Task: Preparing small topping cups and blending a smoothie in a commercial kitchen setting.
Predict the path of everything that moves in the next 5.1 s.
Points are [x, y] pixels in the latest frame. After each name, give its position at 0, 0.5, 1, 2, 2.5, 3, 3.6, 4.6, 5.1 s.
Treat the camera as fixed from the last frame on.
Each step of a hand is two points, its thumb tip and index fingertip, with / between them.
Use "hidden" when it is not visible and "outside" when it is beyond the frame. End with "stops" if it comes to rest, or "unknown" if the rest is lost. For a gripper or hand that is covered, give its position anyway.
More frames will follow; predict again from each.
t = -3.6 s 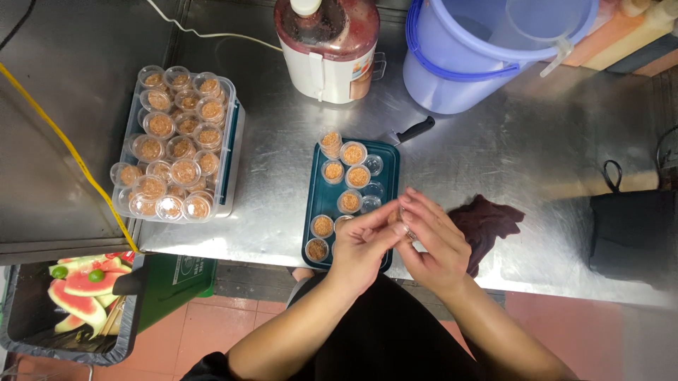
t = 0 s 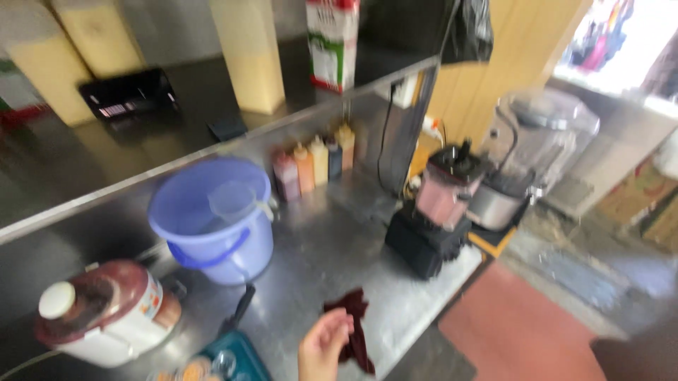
clear plastic drink cup with green logo: hidden [384, 279] [305, 344] [306, 300] [343, 330] [345, 330] [343, 302] [329, 349] [342, 320]
red syrup squeeze bottle: [286, 177] [286, 177] [286, 177] [309, 179] [354, 228] [371, 221] [383, 221] [324, 246] [303, 198]
left hand: [343, 328]/[343, 313] [369, 331]/[327, 292] [330, 348]/[269, 339] [325, 296]/[275, 295] [326, 305]/[336, 291] [335, 310]/[341, 293] [373, 304]/[325, 280] [353, 345]/[300, 345] [364, 319]/[323, 307]

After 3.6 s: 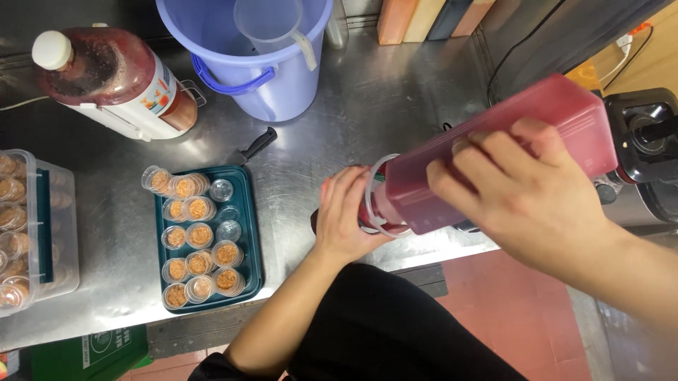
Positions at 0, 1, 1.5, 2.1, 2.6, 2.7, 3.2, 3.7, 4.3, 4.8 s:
clear plastic drink cup with green logo: [373, 201] [341, 210] [371, 192] [402, 187] [387, 197] [398, 197] stops
red syrup squeeze bottle: [498, 153] [400, 116] [409, 37] [409, 37] [409, 37] [409, 37] [409, 37] [409, 37] [409, 37] hidden
dark maroon cloth: [316, 221] [316, 221] [316, 221] [309, 224] [295, 233] [292, 234] [313, 229] [307, 238] stops
clear blender jar: [606, 186] [606, 186] [606, 186] [606, 186] [606, 186] [606, 186] [606, 186] [589, 174] [506, 196] [445, 204]
black blender lid with tamper: [642, 135] [642, 135] [642, 135] [642, 135] [642, 135] [642, 135] [642, 135] [669, 120] [532, 138] [423, 148]
left hand: [404, 226]/[365, 171] [361, 238]/[313, 205] [389, 220]/[356, 184] [314, 245]/[311, 220] [304, 253]/[299, 231] [305, 250]/[301, 230] [336, 231]/[322, 210] [588, 189]/[612, 141] [538, 164]/[513, 128] [416, 162]/[406, 144]
right hand: [478, 186]/[442, 161] [388, 131]/[418, 116] [371, 234]/[361, 174] [400, 229]/[386, 185] [386, 217]/[400, 184] [462, 226]/[461, 226] [541, 222]/[561, 221] [582, 175]/[586, 185] [501, 222]/[520, 233] [463, 205]/[499, 209]

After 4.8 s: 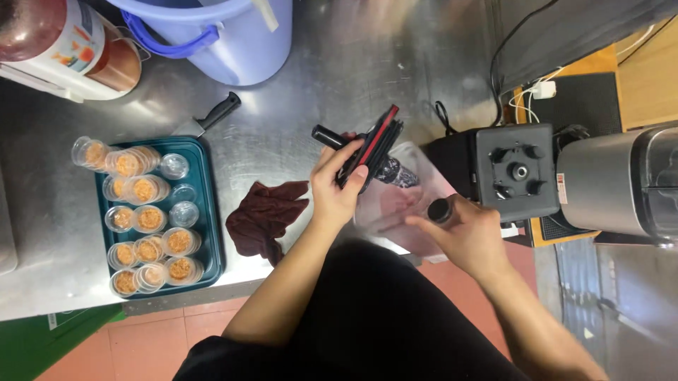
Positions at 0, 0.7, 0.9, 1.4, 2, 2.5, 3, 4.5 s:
black blender lid with tamper: [373, 148] [368, 154] [379, 154] [358, 146] [356, 150] [375, 154] [371, 151] [373, 158]
left hand: [364, 164]/[356, 139] [360, 170]/[350, 143] [366, 170]/[356, 143] [356, 163]/[346, 138] [355, 168]/[346, 142] [364, 171]/[355, 141] [357, 166]/[350, 142] [369, 183]/[360, 148]
right hand: [418, 212]/[457, 219] [413, 213]/[450, 207] [404, 210]/[441, 202] [405, 211]/[442, 203] [400, 216]/[439, 209] [401, 215]/[439, 207] [403, 216]/[440, 208] [407, 216]/[443, 212]

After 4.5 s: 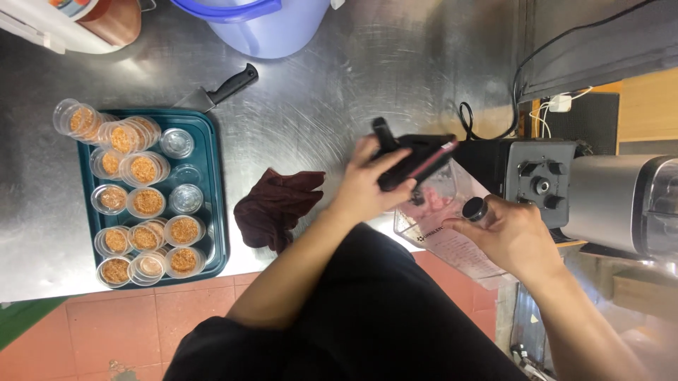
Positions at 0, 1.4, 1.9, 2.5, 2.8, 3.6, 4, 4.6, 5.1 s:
black blender lid with tamper: [415, 162] [408, 153] [423, 159] [413, 149] [409, 149] [405, 145] [424, 151] [430, 153] [437, 151]
left hand: [413, 189]/[411, 153] [410, 179]/[403, 145] [414, 180]/[407, 147] [410, 174]/[402, 140] [408, 174]/[400, 139] [398, 170]/[395, 134] [421, 175]/[414, 140] [427, 180]/[421, 143] [430, 180]/[423, 142]
right hand: [449, 227]/[486, 226] [450, 227]/[492, 225] [453, 226]/[495, 229] [459, 220]/[499, 219] [457, 223]/[493, 220] [454, 233]/[490, 235] [448, 222]/[492, 216] [460, 219]/[499, 214] [455, 221]/[496, 219]

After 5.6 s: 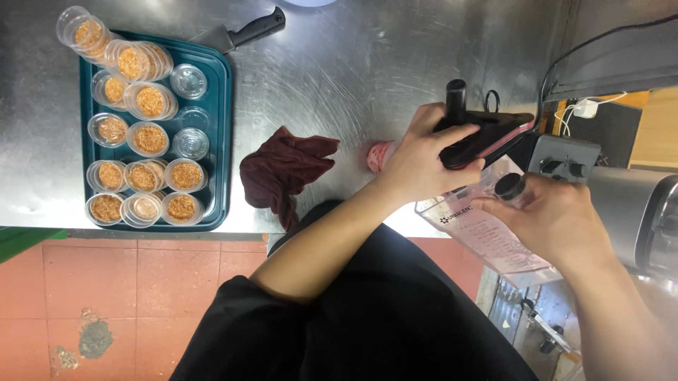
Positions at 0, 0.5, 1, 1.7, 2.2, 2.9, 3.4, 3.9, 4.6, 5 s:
clear blender jar: [485, 222] [485, 217] [482, 229] outside [635, 216] [676, 184] stops
black blender lid with tamper: [484, 139] [464, 128] [474, 123] outside outside stops
clear plastic dome lid: hidden hidden hidden hidden hidden hidden outside [532, 241] [465, 243] [443, 177]
left hand: [475, 167]/[472, 126] [455, 165]/[455, 121] [448, 153]/[458, 110] [654, 261]/outside outside unknown
right hand: [480, 206]/[520, 202] [498, 219]/[528, 216] [492, 242]/[505, 243] outside/[662, 229] outside/[677, 224] unknown

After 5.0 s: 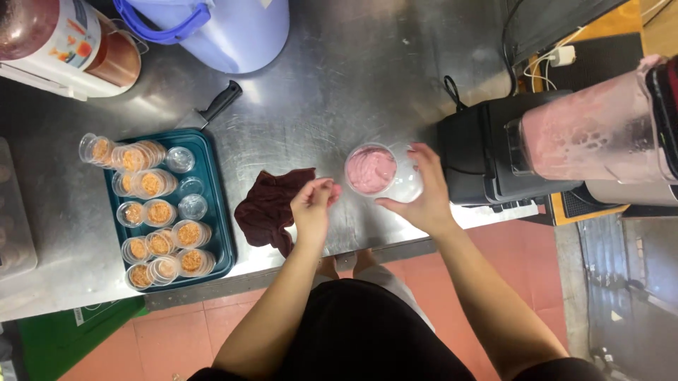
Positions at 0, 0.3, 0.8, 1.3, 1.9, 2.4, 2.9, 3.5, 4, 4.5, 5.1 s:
clear plastic drink cup with green logo: [371, 170] [371, 170] [371, 170] [371, 170] [371, 170] [371, 170] [367, 179] [375, 172] [525, 244] outside outside
clear plastic dome lid: [396, 175] [372, 165] [372, 163] [374, 162] [372, 166] [375, 168] [373, 173] [391, 159] [582, 250] outside outside
left hand: [328, 185]/[333, 181] [331, 169]/[334, 164] [349, 159]/[352, 155] [354, 160]/[355, 154] [362, 143]/[363, 140] [359, 166]/[361, 159] [355, 175]/[356, 173] [336, 188]/[338, 188] [453, 217]/[473, 189] [618, 296]/[655, 277] [618, 203]/[631, 180]
right hand: [380, 202]/[407, 154] [357, 198]/[375, 147] [361, 195]/[364, 149] [360, 193]/[365, 147] [362, 194]/[366, 145] [364, 200]/[367, 143] [374, 213]/[356, 158] [386, 201]/[385, 139] [556, 295]/[599, 191] outside outside

